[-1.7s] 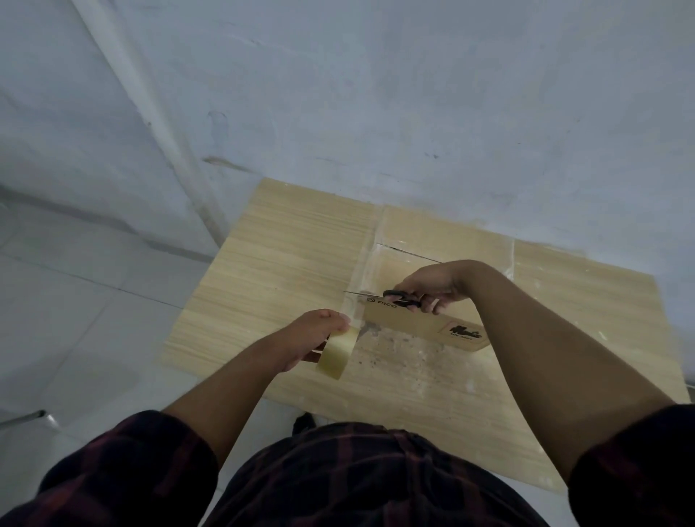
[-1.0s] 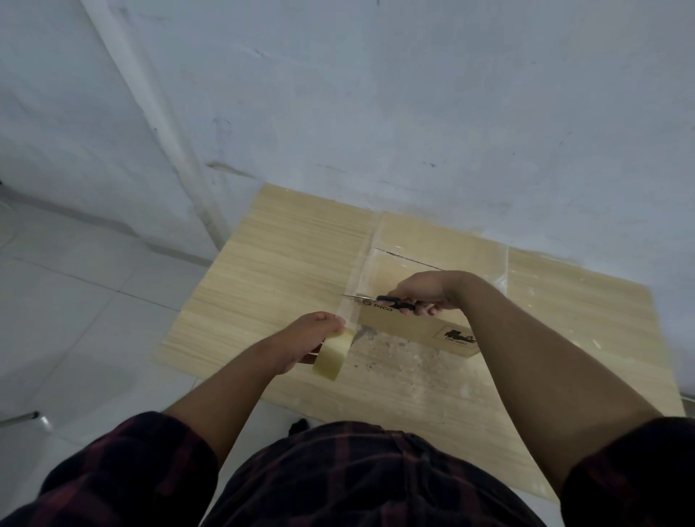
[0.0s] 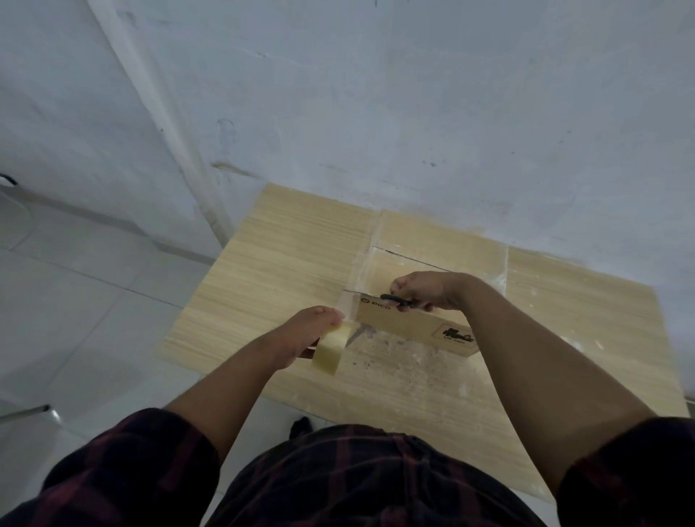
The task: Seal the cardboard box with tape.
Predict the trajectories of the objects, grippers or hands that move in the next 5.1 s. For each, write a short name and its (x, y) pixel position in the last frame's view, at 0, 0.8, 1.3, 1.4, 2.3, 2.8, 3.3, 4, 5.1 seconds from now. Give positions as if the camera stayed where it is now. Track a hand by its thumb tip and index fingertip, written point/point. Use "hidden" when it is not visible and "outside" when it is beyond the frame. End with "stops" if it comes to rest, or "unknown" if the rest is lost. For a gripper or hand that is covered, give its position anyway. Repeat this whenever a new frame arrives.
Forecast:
roll of clear tape: (331, 346) (347, 350) (377, 340) (380, 338) (490, 315) (522, 308) (528, 297) (523, 282) (548, 280)
black-handled scissors: (386, 298) (418, 295) (476, 315) (493, 318) (535, 325) (525, 309) (543, 321) stops
left hand: (341, 317)/(345, 321) (356, 322)/(368, 326) (400, 313)/(401, 325) (405, 314)/(406, 327) (506, 297)/(518, 297) (537, 288)/(549, 287) (555, 283)/(551, 271) (538, 296)/(520, 227) (527, 301)/(532, 245)
right hand: (393, 301)/(398, 307) (427, 292)/(421, 294) (500, 319)/(485, 311) (518, 330)/(501, 315) (553, 337)/(553, 330) (549, 326)/(540, 322) (554, 263)/(537, 267) (538, 261)/(535, 268) (558, 274)/(547, 278)

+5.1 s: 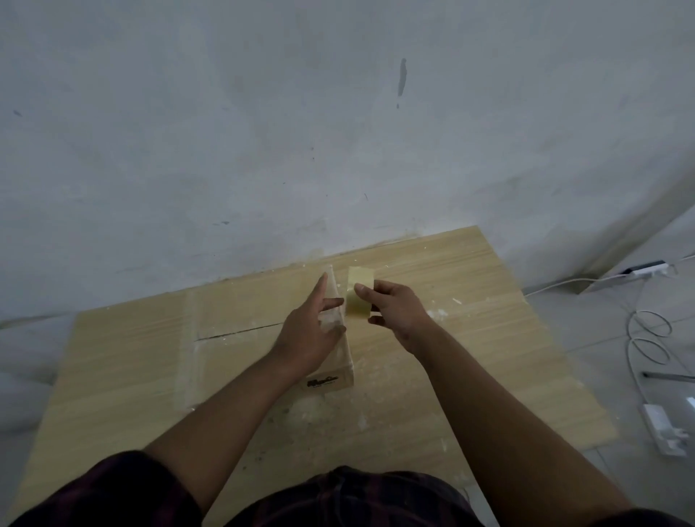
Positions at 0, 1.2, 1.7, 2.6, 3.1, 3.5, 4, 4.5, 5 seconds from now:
roll of clear tape: (359, 291) (356, 312) (369, 306) stops
left hand: (347, 325)/(325, 270) (351, 370)/(338, 308) (278, 380)/(286, 349) (174, 404)/(182, 406) (186, 407)/(193, 408) (159, 404)/(148, 379) (208, 396)/(187, 362) (203, 387)/(175, 354) (200, 350)/(185, 329)
right hand: (358, 287)/(356, 291) (353, 297)/(349, 300) (293, 341)/(287, 325) (185, 403)/(203, 356) (185, 403)/(204, 356) (184, 400)/(203, 355) (211, 377)/(216, 338) (207, 371)/(214, 327) (209, 346)/(214, 314)

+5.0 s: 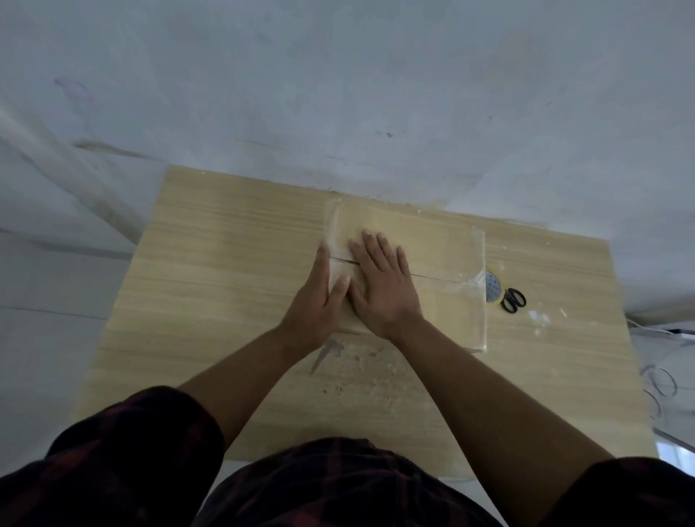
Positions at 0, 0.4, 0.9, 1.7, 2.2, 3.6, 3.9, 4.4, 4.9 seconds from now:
left hand: (345, 277)/(323, 245) (341, 299)/(319, 266) (358, 249)/(333, 214) (347, 227)/(342, 199) (343, 224)/(337, 197) (330, 313)/(322, 327) (331, 314)/(315, 327) (364, 322)/(352, 270) (362, 316)/(318, 262)
right hand: (350, 276)/(356, 240) (358, 259)/(360, 230) (361, 257)/(361, 228) (359, 257)/(361, 228) (359, 258)/(361, 228) (386, 306)/(401, 270) (423, 301)/(453, 275) (431, 311)/(475, 293) (444, 301)/(488, 281)

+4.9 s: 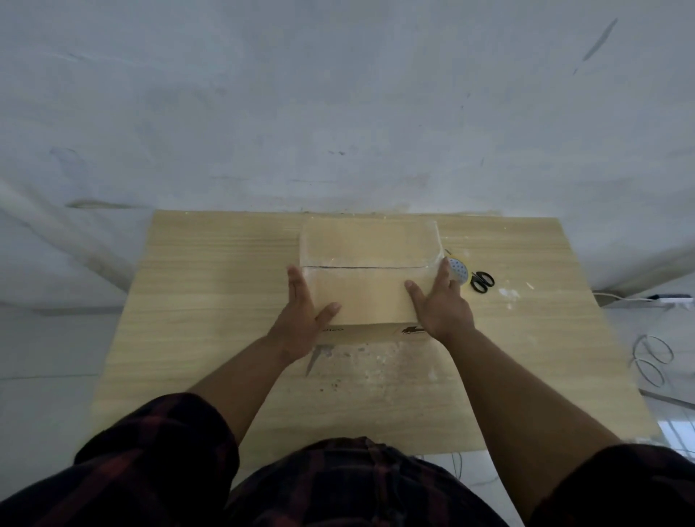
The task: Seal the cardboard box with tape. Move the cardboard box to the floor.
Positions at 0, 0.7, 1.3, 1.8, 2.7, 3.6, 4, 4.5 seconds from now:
cardboard box: (371, 276) (370, 275) (368, 274) (367, 275) (361, 204) (289, 158) (159, 163) (12, 195)
left hand: (339, 306)/(294, 265) (316, 277)/(307, 298) (327, 279)/(324, 274) (334, 279)/(337, 291) (279, 222)/(300, 220) (200, 173)/(188, 183) outside outside
right hand: (410, 282)/(446, 260) (436, 276)/(426, 285) (434, 277)/(417, 295) (426, 282)/(414, 296) (448, 217)/(421, 229) (384, 129)/(395, 148) (218, 135)/(264, 163) outside/(104, 200)

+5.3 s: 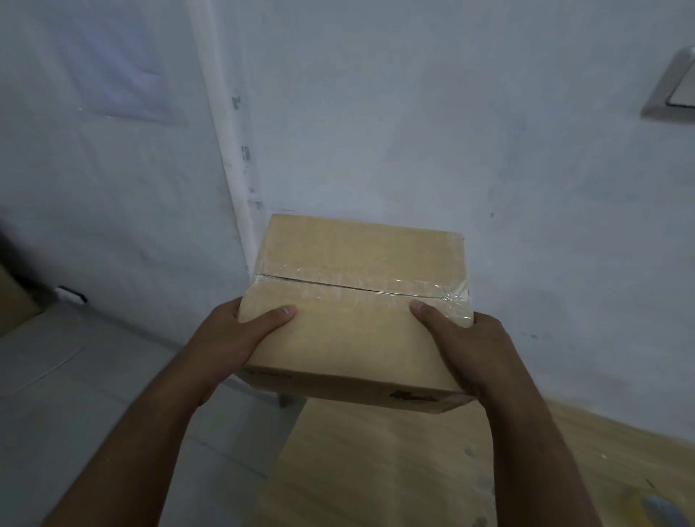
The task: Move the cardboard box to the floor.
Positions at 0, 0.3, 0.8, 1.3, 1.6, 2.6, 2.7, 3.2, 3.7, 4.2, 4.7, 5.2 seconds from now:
cardboard box: (358, 309) (324, 281) (236, 247) (189, 239) (161, 249) (72, 197) (60, 193) (53, 193) (75, 214) (126, 264) (166, 323) (186, 366)
left hand: (288, 304)/(278, 299) (260, 275)/(259, 274) (191, 233)/(192, 233) (145, 224)/(156, 228) (109, 233)/(125, 236) (26, 176)/(35, 181) (17, 172)/(24, 177) (10, 175)/(26, 181) (38, 204)/(56, 206) (94, 259)/(102, 260) (140, 316)/(143, 318) (165, 363)/(166, 362)
right hand: (421, 301)/(434, 321) (378, 277)/(394, 294) (274, 249)/(298, 270) (227, 238)/(247, 260) (201, 247)/(224, 268) (106, 193)/(146, 221) (96, 190)/(128, 214) (74, 184)/(120, 210) (95, 206)/(133, 227) (148, 267)/(172, 275) (181, 326)/(202, 334) (204, 372)/(214, 376)

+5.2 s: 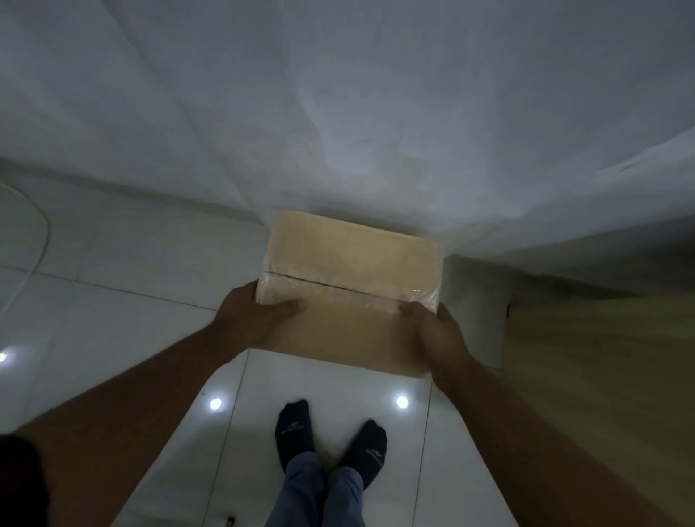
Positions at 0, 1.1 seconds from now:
left hand: (307, 303)/(290, 286) (309, 298)/(308, 287)
right hand: (402, 302)/(410, 297) (384, 297)/(383, 290)

